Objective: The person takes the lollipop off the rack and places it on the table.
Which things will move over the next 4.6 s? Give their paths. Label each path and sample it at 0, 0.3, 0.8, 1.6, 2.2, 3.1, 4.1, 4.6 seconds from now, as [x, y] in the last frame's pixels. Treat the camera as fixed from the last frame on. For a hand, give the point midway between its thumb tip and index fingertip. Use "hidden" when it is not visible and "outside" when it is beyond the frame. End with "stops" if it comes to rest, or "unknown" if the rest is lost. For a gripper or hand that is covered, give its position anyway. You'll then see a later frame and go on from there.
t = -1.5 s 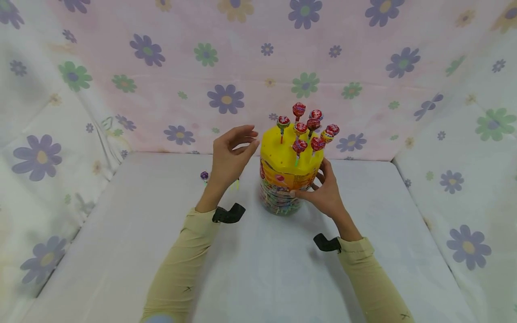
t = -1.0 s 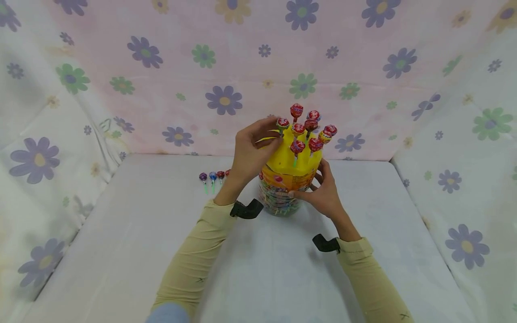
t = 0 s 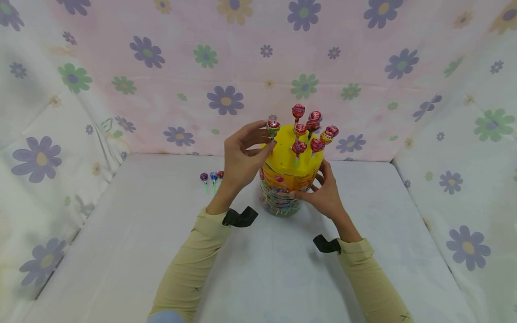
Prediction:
green lollipop with red stick: [273, 128] [260, 134] [231, 148] [197, 182] [196, 180] [199, 179] stops
left hand: [265, 134] [253, 139] [225, 153] [191, 184] [190, 183] [191, 179] [262, 157] [281, 154]

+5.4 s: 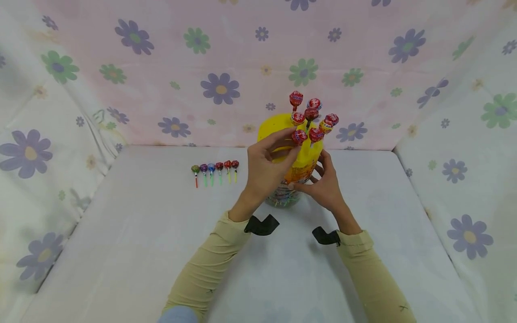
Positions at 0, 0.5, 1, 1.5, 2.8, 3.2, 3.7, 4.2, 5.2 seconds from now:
red lollipop with green stick: [299, 138] [292, 141] [272, 146] [241, 152] [192, 178] [187, 174] [198, 178] [185, 172] [183, 173]
left hand: [292, 139] [285, 144] [267, 149] [238, 155] [190, 178] [183, 175] [193, 179] [181, 173] [185, 165]

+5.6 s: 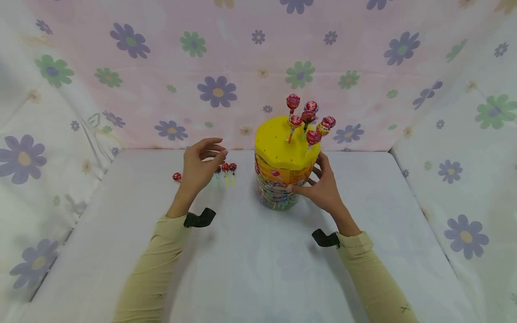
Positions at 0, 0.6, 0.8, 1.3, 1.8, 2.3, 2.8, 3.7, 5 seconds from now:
orange lollipop with orange stick: [295, 123] [295, 123] [295, 123] [296, 119] [269, 123] [238, 138] [226, 163] [230, 180] [230, 181]
left hand: [219, 146] [275, 128] [282, 126] [288, 122] [262, 125] [234, 141] [222, 165] [224, 181] [270, 107]

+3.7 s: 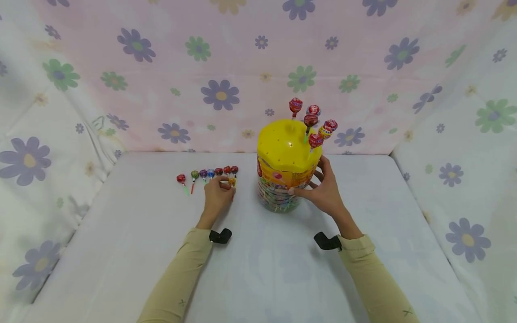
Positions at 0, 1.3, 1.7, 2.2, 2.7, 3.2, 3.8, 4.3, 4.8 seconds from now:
red lollipop with yellow stick: [296, 107] [296, 107] [297, 102] [264, 104] [228, 143] [222, 180] [224, 185] stops
left hand: [226, 184] [273, 110] [289, 108] [258, 110] [224, 146] [217, 182] [218, 187] [217, 179] [262, 143]

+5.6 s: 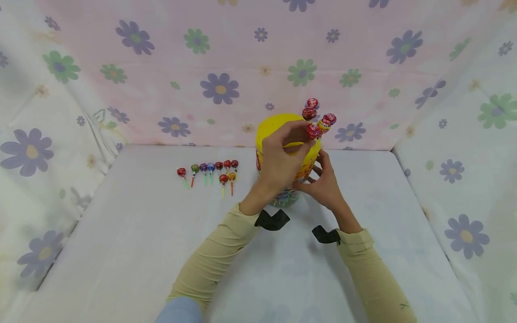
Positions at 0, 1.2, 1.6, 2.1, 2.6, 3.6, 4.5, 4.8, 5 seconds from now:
red lollipop with yellow stick: [313, 133] [219, 173] [213, 181] [214, 180] [215, 180] hidden [213, 180] stops
left hand: [307, 133] [215, 173] [209, 182] [208, 181] [208, 182] [237, 139] [304, 119] [305, 117] [307, 114]

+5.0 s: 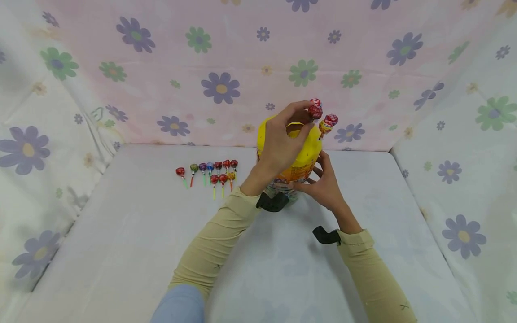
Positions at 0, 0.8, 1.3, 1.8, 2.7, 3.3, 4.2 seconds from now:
dark brown lollipop with green stick: [315, 113] [263, 136] [219, 165] [204, 179] stops
left hand: [309, 114] [256, 139] [216, 167] [199, 180] [201, 181] [225, 162] [296, 110]

